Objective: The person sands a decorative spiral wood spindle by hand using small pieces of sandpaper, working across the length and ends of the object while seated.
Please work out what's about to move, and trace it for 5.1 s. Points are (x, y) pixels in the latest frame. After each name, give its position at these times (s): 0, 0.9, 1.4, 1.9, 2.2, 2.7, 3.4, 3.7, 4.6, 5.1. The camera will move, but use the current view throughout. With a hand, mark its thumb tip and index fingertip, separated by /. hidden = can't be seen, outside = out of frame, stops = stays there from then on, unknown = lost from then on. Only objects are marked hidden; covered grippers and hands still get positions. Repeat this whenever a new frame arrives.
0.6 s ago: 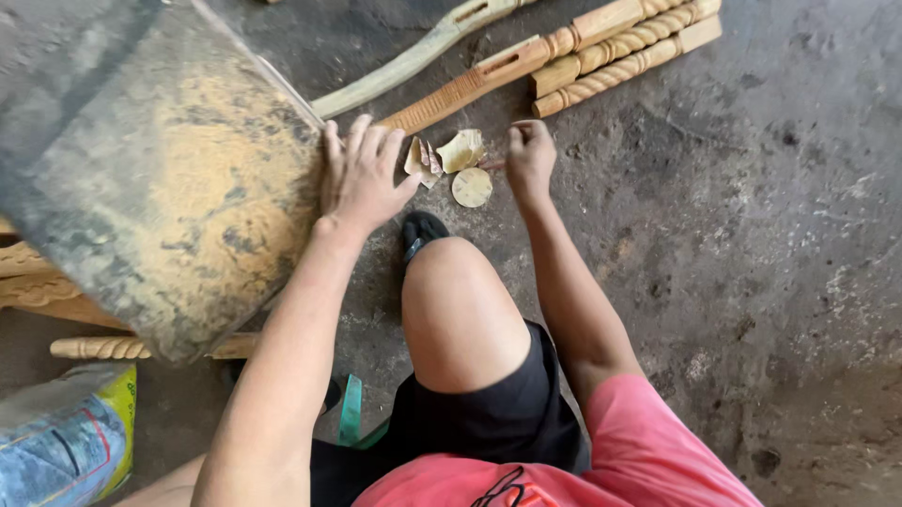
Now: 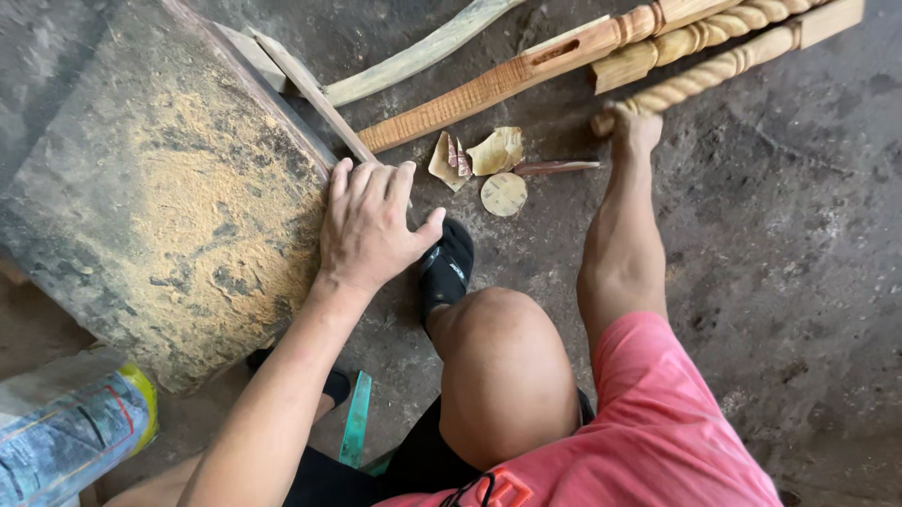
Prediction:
spiral wooden spindle: (730, 65) outside (128, 499) (115, 357) (98, 368) (88, 397) (140, 370) outside (53, 451) (96, 413)
small folded sandpaper piece: hidden hidden hidden hidden hidden hidden (370, 251) (319, 283) (70, 395) (117, 378)
left hand: (440, 212)/(407, 161) outside/(357, 419) (302, 400)/(276, 385) (291, 324)/(215, 322) (283, 338)/(215, 332) (268, 357)/(246, 344) (136, 290)/(141, 256) (150, 378)/(109, 367) (133, 307)/(66, 299) (167, 323)/(117, 302)
right hand: (621, 86)/(627, 89) outside/(375, 467) (332, 405)/(349, 381) (340, 371)/(337, 335) (339, 357)/(343, 322) (353, 332)/(322, 311) (356, 242)/(339, 240) (324, 281)/(325, 279) (93, 409)/(46, 379) (144, 376)/(153, 359)

